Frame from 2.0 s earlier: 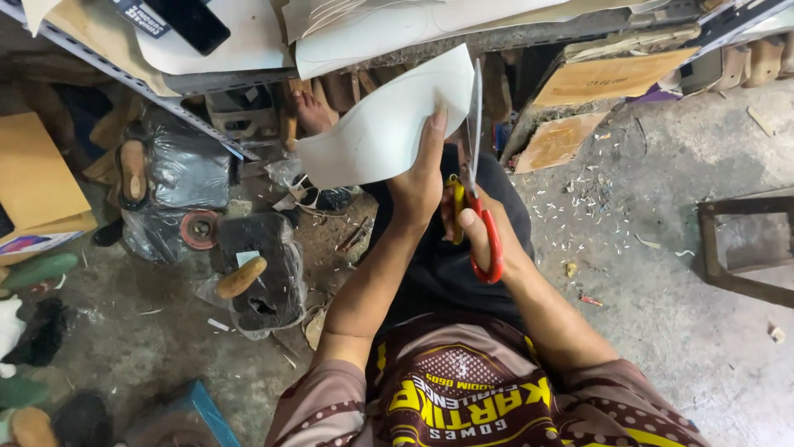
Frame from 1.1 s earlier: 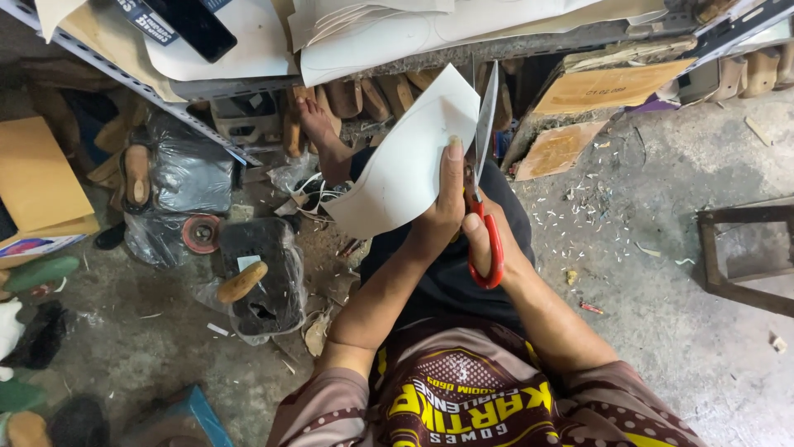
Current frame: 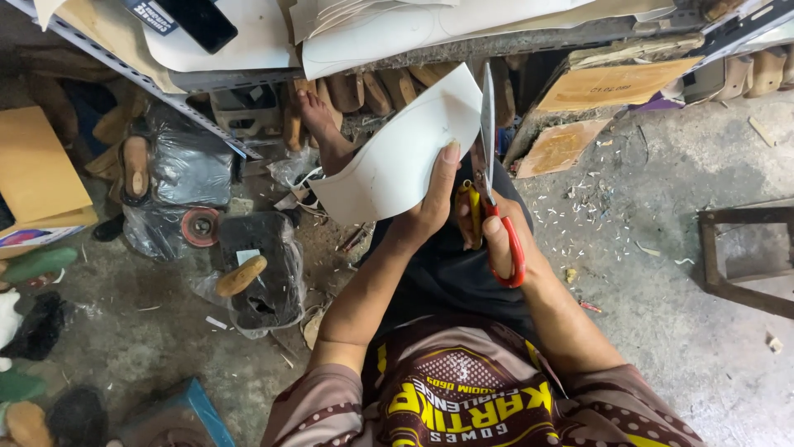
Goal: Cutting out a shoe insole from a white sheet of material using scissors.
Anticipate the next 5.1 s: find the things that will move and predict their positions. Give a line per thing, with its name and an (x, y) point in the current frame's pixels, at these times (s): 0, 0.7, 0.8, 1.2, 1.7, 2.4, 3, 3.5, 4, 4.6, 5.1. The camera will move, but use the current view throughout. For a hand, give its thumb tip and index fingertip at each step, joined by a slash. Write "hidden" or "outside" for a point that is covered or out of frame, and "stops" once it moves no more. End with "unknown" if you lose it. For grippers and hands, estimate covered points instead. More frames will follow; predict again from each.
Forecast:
white insole sheet: (397, 155) (389, 158) (385, 157) (376, 154) (377, 147) (369, 141) (363, 94) (348, 70) (344, 72) (369, 72) (367, 73)
scissors with red and yellow handles: (489, 196) (495, 200) (494, 200) (497, 202) (499, 206) (497, 208) (483, 213) stops
left hand: (450, 157)/(448, 137) (447, 165)/(452, 149) (443, 165)/(448, 148) (437, 166)/(444, 143) (425, 181)/(439, 160) (412, 181)/(428, 166) (394, 124)/(311, 74) (406, 118)/(380, 78) (415, 124)/(370, 76) (419, 126)/(384, 73) (413, 132)/(402, 81)
right hand: (490, 221)/(459, 216) (497, 226)/(457, 211) (500, 227)/(459, 214) (501, 229)/(466, 224) (504, 242)/(469, 225) (507, 243)/(482, 238) (494, 246)/(470, 242) (494, 248)/(450, 231) (493, 243)/(458, 241) (493, 251)/(454, 237) (489, 241)/(465, 248)

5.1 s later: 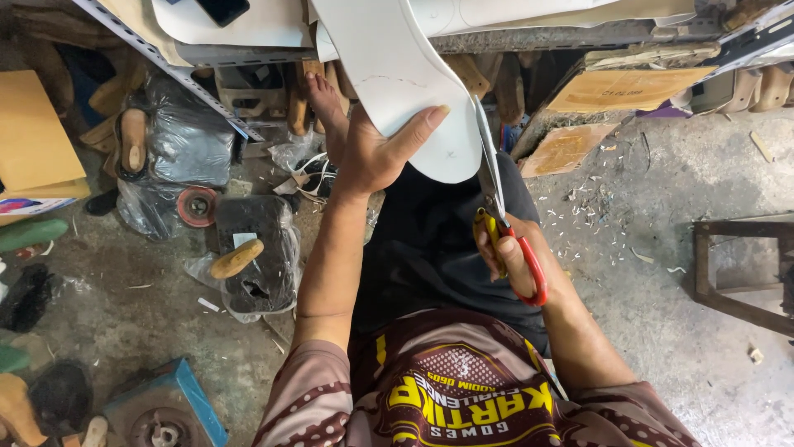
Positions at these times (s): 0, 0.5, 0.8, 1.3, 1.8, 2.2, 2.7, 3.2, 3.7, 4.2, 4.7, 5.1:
white insole sheet: (391, 60) (410, 58) (407, 53) (414, 60) (413, 67) (433, 80) (431, 83) (424, 74) (435, 99) (433, 103) (439, 123) (439, 123)
left hand: (432, 124)/(425, 70) (447, 140)/(443, 82) (449, 139)/(445, 80) (453, 142)/(452, 88) (448, 150)/(451, 92) (456, 157)/(463, 103) (451, 167)/(456, 104) (424, 120)/(429, 87) (444, 121)/(451, 100) (444, 119)/(448, 88) (448, 134)/(448, 103) (451, 134)/(444, 99)
right hand: (503, 241)/(475, 245) (510, 245)/(469, 236) (509, 245)/(470, 234) (509, 238)/(473, 238) (508, 243)/(478, 243) (515, 243)/(480, 238) (511, 243)/(484, 245) (508, 241)/(496, 251) (515, 244)/(484, 245) (508, 239)/(492, 253) (489, 236)/(487, 255) (487, 237)/(490, 254)

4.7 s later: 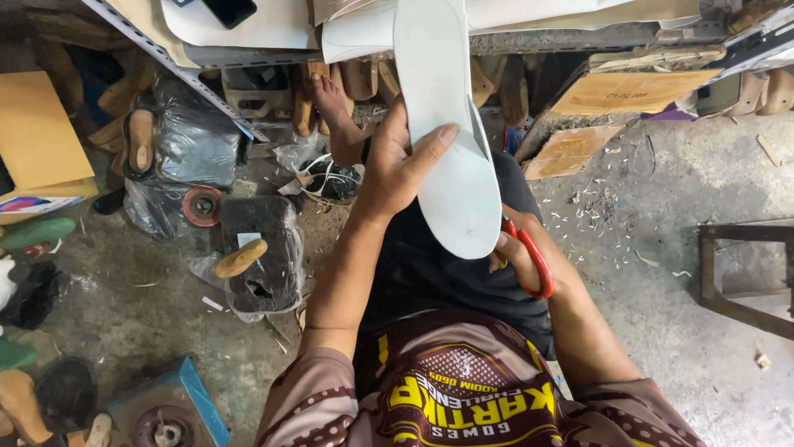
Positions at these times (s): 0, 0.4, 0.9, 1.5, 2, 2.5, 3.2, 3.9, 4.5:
white insole sheet: (442, 122) (442, 122) (453, 140) (455, 141) (452, 150) (480, 180) (472, 183) (473, 198) (474, 196)
scissors with red and yellow handles: (506, 223) (508, 224) (520, 243) (525, 247) (526, 271) (497, 132) (494, 159) (501, 214) (502, 212)
left hand: (451, 133)/(451, 103) (454, 133)/(447, 98) (465, 145)/(457, 107) (470, 150)/(459, 115) (440, 92)/(425, 76) (463, 124)/(457, 133) (457, 124)/(454, 126) (459, 123)/(455, 120) (461, 127)/(458, 127)
right hand: (491, 235)/(490, 254) (490, 236)/(492, 253) (483, 242)/(483, 262) (491, 245)/(483, 239) (484, 241)/(483, 238) (510, 234)/(512, 235) (482, 234)/(494, 242) (476, 231)/(489, 242) (495, 224)/(497, 245)

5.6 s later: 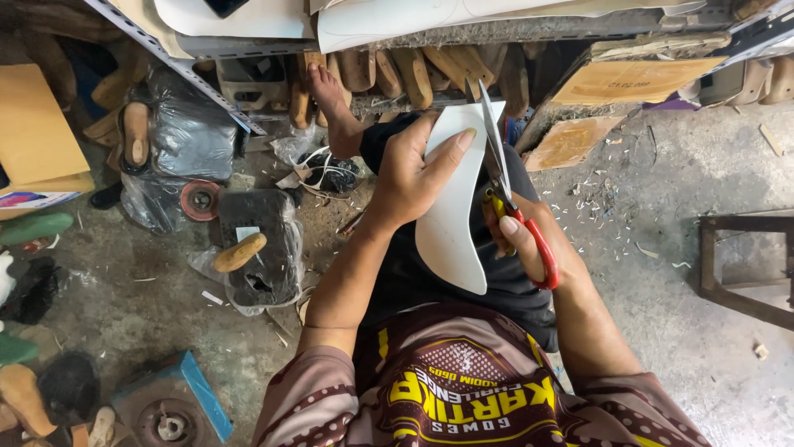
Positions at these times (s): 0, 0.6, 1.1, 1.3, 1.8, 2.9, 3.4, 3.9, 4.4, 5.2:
white insole sheet: (452, 199) (428, 206) (410, 207) (397, 205) (425, 161) (399, 159) (389, 156) (385, 156) (381, 152) (369, 130)
left hand: (474, 127)/(465, 141) (472, 135)/(464, 149) (461, 140)/(454, 153) (448, 138)/(454, 152) (439, 120)/(462, 104) (450, 149)/(453, 120) (453, 137)/(455, 115) (453, 153)/(461, 136) (445, 154)/(456, 135) (429, 156)/(454, 139)
right hand: (502, 220)/(492, 237) (513, 226)/(497, 232) (517, 226)/(509, 236) (514, 226)/(508, 236) (511, 207)/(473, 217) (501, 220)/(469, 214) (502, 221)/(475, 224) (509, 232)/(475, 220) (512, 230)/(495, 234) (517, 227)/(515, 239)

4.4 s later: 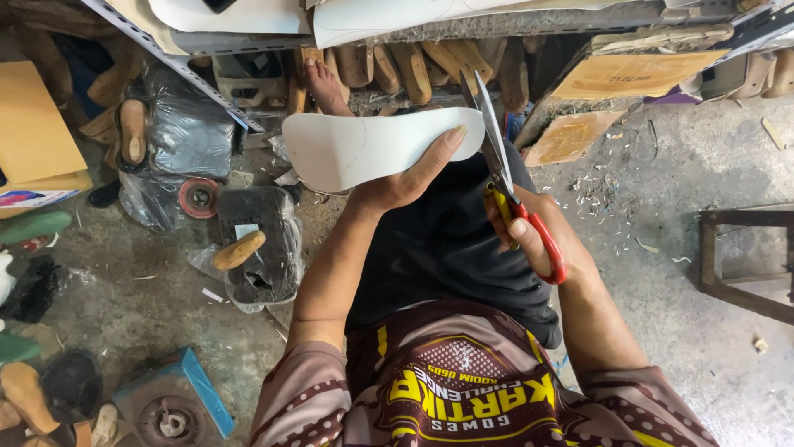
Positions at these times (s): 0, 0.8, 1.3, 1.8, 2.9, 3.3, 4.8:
white insole sheet: (377, 147) (366, 124) (370, 117) (411, 90) (384, 94) (383, 96) (408, 102)
scissors with red and yellow handles: (507, 194) (511, 189) (526, 175) (519, 125) (494, 157) (493, 159) (519, 118)
left hand: (443, 148)/(453, 128) (427, 150)/(451, 133) (424, 147)/(451, 131) (472, 122)/(462, 127) (445, 117)/(451, 129) (442, 119)/(449, 130) (456, 105)/(440, 101)
right hand: (511, 224)/(493, 229) (516, 221)/(514, 234) (521, 211)/(512, 224) (474, 138)/(474, 164) (461, 206)/(514, 166) (460, 205)/(511, 170) (470, 140)/(480, 141)

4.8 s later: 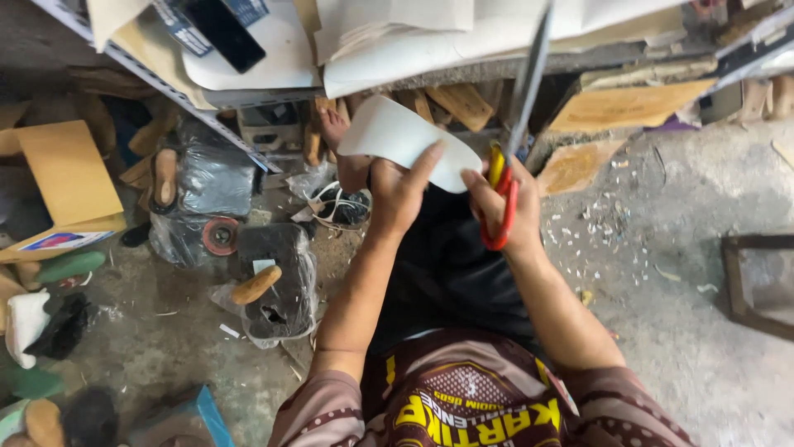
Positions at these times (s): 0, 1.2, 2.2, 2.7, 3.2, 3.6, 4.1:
white insole sheet: (407, 142) (425, 181) (439, 204) (439, 205) (460, 200) (511, 225) (460, 226)
scissors with red and yellow handles: (510, 151) (524, 183) (495, 203) (513, 191) (534, 153) (617, 176) (602, 227)
left hand: (448, 142)/(435, 139) (431, 144)/(425, 135) (460, 176)/(451, 168) (461, 180)/(455, 167) (467, 189)/(465, 142) (477, 263)/(480, 238) (395, 292)/(426, 255)
right hand: (466, 172)/(476, 173) (516, 208)/(490, 203) (488, 221)/(481, 231) (505, 204)/(482, 212) (481, 169)/(487, 175) (553, 179)/(558, 174) (541, 220)/(548, 218)

